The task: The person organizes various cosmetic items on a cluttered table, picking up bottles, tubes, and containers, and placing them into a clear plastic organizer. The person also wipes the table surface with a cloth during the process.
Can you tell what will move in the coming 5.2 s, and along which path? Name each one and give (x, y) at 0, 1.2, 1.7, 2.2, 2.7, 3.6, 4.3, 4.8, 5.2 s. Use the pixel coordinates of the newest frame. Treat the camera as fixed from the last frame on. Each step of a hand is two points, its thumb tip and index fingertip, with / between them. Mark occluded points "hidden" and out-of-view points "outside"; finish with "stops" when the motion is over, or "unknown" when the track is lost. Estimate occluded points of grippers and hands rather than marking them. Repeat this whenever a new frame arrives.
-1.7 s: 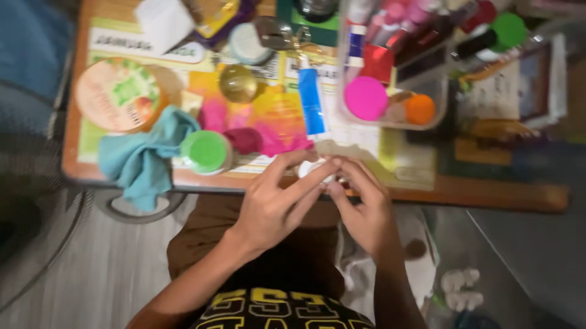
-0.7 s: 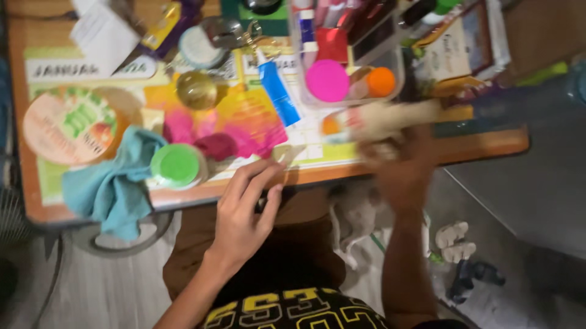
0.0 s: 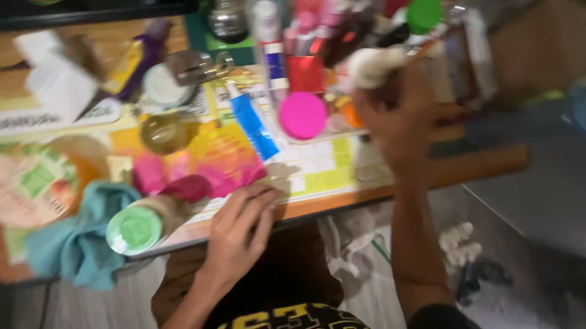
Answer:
white spray bottle: (369, 69) (257, 180) (257, 180) (257, 180) (257, 180) (257, 180) (257, 180) (247, 178) (253, 194)
purple spray bottle with yellow label: (137, 62) (156, 34) (193, 34) (344, 48) (332, 43) (313, 51) (328, 44) stops
left hand: (271, 208)/(277, 193) (131, 57)/(132, 51) (175, 101)/(154, 43) (255, 116)/(268, 63) (210, 190)/(218, 163) (242, 225)/(248, 208) (233, 230)/(237, 215) (236, 224)/(239, 209) (260, 222)/(238, 185)
right hand: (352, 85)/(371, 71) (305, 194)/(323, 143) (349, 135)/(375, 86) (333, 42)/(364, 35) (314, 49)/(347, 38) (327, 45)/(326, 11) (371, 70)/(381, 42) (259, 189)/(271, 149) (268, 194)/(272, 161)

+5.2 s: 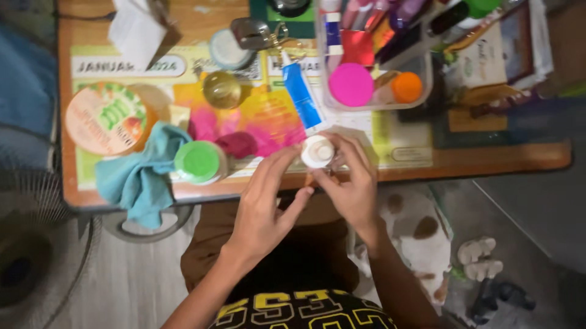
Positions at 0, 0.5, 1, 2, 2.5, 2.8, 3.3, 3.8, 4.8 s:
white spray bottle: (318, 153) (341, 150) (363, 143) (351, 145) (350, 148) (348, 147) (349, 148) (349, 147) (354, 149)
left hand: (309, 190)/(295, 149) (334, 170)/(328, 136) (346, 172)/(349, 137) (341, 176)/(342, 141) (343, 178)/(342, 144) (343, 179)/(343, 143) (344, 178)/(345, 143) (345, 177)/(344, 142) (348, 171)/(346, 142)
right hand: (315, 168)/(325, 134) (331, 177)/(350, 138) (413, 149)/(416, 138) (396, 143)/(402, 133) (391, 50)/(396, 26) (363, 38)/(364, 15) (357, 29)/(355, 12) outside (374, 39)/(356, 6)

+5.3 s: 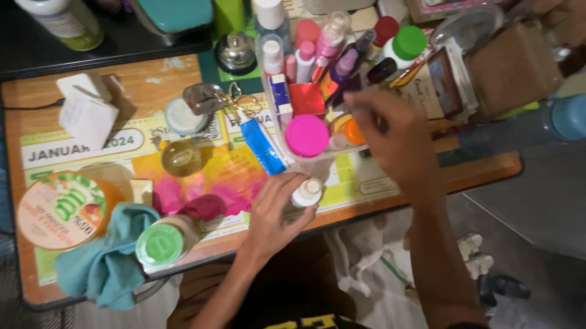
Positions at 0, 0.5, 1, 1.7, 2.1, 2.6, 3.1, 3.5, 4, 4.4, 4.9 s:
white spray bottle: (307, 193) (309, 195) (301, 180) (325, 83) (342, 89) (294, 110) (287, 153) (290, 175) (305, 124) (286, 87) (380, 75)
purple spray bottle with yellow label: (339, 75) (339, 75) (339, 75) (339, 75) (339, 75) (339, 75) (339, 75) (339, 75) (339, 75) (339, 75) (356, 80)
tall clear and black bottle with black cap: (364, 80) (364, 80) (364, 80) (364, 80) (364, 80) (364, 80) (364, 80) (364, 80) (421, 78) (471, 94) (476, 117)
small frosted clear tube: (338, 142) (343, 139) (347, 136) (405, 121) (383, 130) (350, 141) (337, 145) (342, 143) stops
left hand: (314, 204)/(304, 179) (315, 206)/(307, 182) (317, 192)/(295, 162) (333, 104)/(316, 63) (347, 112)/(336, 70) (308, 127)/(287, 95) (302, 167)/(281, 137) (306, 192)/(284, 158) (315, 142)/(298, 113) (299, 109)/(273, 64) (377, 99)/(387, 52)
right hand: (357, 112)/(351, 98) (334, 142)/(334, 132) (335, 140)/(335, 129) (431, 117)/(426, 112) (394, 144)/(395, 120) (357, 145)/(356, 123) (336, 147)/(335, 126) (383, 83)/(406, 47) (426, 73)/(446, 63) (478, 92)/(498, 78) (487, 107)/(502, 99)

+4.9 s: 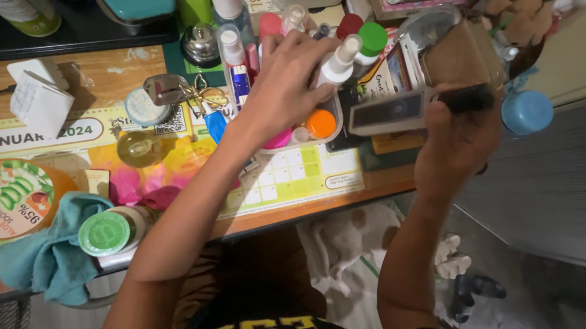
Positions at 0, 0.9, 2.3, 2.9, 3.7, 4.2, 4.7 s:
white spray bottle: (336, 67) (297, 62) (308, 75) (319, 55) (258, 108) (268, 106) (263, 107)
purple spray bottle with yellow label: (307, 69) (334, 79) (308, 92) (359, 75) (297, 80) (298, 75) (280, 73)
tall clear and black bottle with black cap: (419, 108) (398, 58) (370, 72) (425, 64) (324, 56) (324, 53) (358, 61)
left hand: (336, 91)/(342, 42) (299, 81)/(288, 33) (263, 102)/(263, 86) (321, 59)/(320, 32) (255, 107)/(244, 71) (269, 102)/(258, 68) (262, 103)/(249, 68)
right hand: (437, 100)/(452, 91) (376, 70)/(386, 67) (343, 71)/(361, 71) (397, 62)/(407, 55) (305, 56)/(327, 41) (307, 54)/(323, 44) (377, 25)/(360, 26)

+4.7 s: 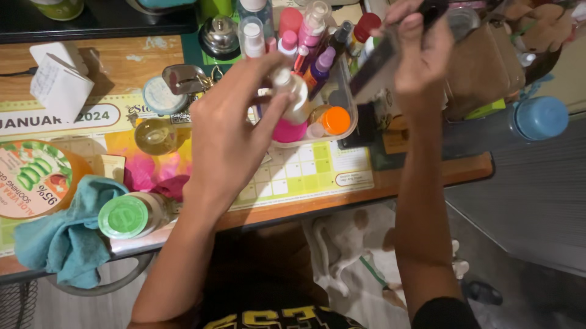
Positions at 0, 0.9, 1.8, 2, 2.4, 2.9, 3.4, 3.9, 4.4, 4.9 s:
white spray bottle: (292, 94) (268, 119) (184, 242) (177, 234) (186, 234) (193, 231) (205, 226) (211, 209) stops
tall clear and black bottle with black cap: (389, 53) (339, 74) (301, 80) stops
blue tube with white nozzle: (239, 125) (239, 125) (239, 125) (239, 125) (239, 125) (217, 126) (328, 114) (268, 33) (265, 51) (268, 52)
left hand: (290, 91)/(282, 54) (271, 125)/(261, 93) (208, 265)/(206, 240) (193, 261)/(189, 240) (200, 260)/(207, 235) (206, 248)/(213, 229) (210, 237)/(216, 213) (220, 229)/(228, 209) (219, 228)/(225, 208) (221, 232)/(226, 212)
right hand: (406, 20)/(387, 20) (345, 64)/(358, 53) (222, 185)/(210, 173) (217, 191)/(200, 178) (223, 139)/(219, 108) (214, 131)/(214, 98) (343, 103)/(362, 88) (292, 29)/outside (277, 42)/(262, 23) (277, 43)/(265, 30)

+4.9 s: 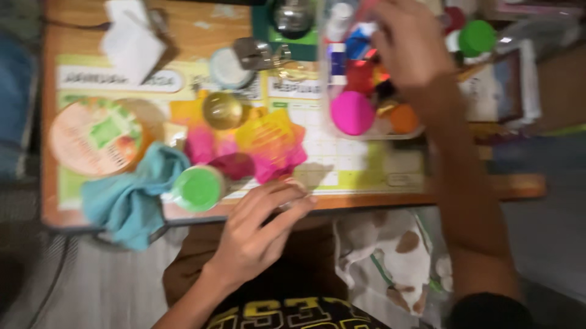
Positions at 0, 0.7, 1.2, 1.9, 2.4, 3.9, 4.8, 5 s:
white spray bottle: (289, 191) (277, 211) (277, 213) (281, 207) (285, 212) (292, 209) stops
clear glass ball: (223, 110) (223, 110) (294, 108) (358, 112) (348, 111) stops
gold eyelash curler: (290, 64) (290, 64) (290, 64) (290, 64) (290, 64) (373, 105) hidden hidden
left hand: (293, 217)/(308, 199) (283, 231)/(300, 209) (284, 226)/(294, 205) (290, 222)/(299, 200) (287, 224)/(299, 202) (297, 219)/(309, 199) (299, 221)/(312, 202) (300, 219)/(313, 201)
right hand: (377, 33)/(370, 18) (233, 127)/(221, 80) (282, 140)/(300, 83) (350, 135)/(371, 73) (269, 93)/(260, 83) (381, 85)/(384, 81) (368, 106)/(374, 101) (369, 101)/(375, 96)

